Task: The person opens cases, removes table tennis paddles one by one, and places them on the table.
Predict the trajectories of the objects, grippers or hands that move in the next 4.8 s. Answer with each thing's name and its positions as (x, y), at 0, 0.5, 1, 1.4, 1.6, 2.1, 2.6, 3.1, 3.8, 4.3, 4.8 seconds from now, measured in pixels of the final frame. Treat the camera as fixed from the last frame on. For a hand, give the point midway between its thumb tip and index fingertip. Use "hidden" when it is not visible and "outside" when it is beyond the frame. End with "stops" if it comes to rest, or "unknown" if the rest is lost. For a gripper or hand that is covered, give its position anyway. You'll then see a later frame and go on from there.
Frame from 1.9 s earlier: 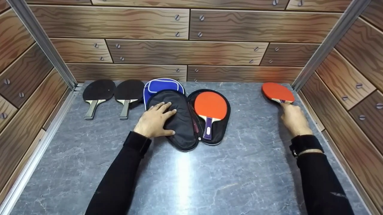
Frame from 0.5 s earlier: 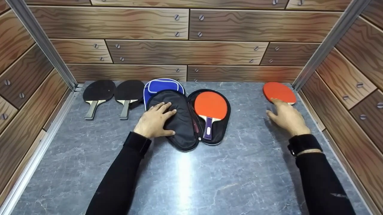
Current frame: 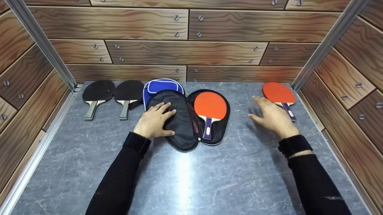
red table tennis paddle with purple handle: (210, 110) (210, 110) (210, 110) (210, 110) (210, 110) (210, 110) (210, 110) (210, 110) (210, 106) (212, 103) (214, 100)
right hand: (254, 109) (241, 114) (229, 122) (221, 127) (218, 131) (213, 138) (211, 138) (212, 137) (215, 128) (216, 121) (221, 113)

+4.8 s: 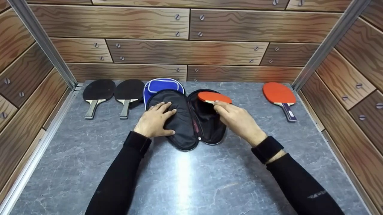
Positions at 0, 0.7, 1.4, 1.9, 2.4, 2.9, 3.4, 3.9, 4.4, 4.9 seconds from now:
red table tennis paddle with purple handle: (215, 100) (217, 95) (222, 89) (232, 87) (239, 89) (243, 91) (246, 93) (246, 94) (248, 94) (249, 95)
right hand: (222, 113) (229, 106) (240, 99) (248, 97) (252, 99) (255, 102) (254, 106) (254, 110) (256, 110) (258, 115)

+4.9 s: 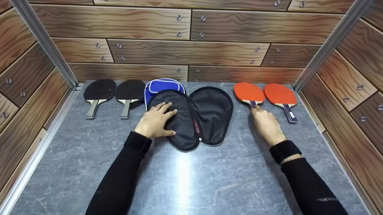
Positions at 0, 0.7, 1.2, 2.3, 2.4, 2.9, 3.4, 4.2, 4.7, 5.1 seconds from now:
dark red paddle case with black lining: hidden hidden (193, 118) (194, 118) (195, 118) (199, 117) (201, 118) stops
right hand: (258, 116) (252, 118) (235, 118) (227, 129) (227, 129) (226, 131) (222, 133) (223, 135) (230, 135) (240, 130)

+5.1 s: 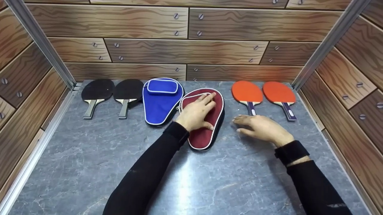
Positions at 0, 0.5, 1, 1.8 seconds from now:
left hand: (220, 120) (221, 120) (206, 111) unknown
right hand: (239, 129) (237, 128) (218, 133) unknown

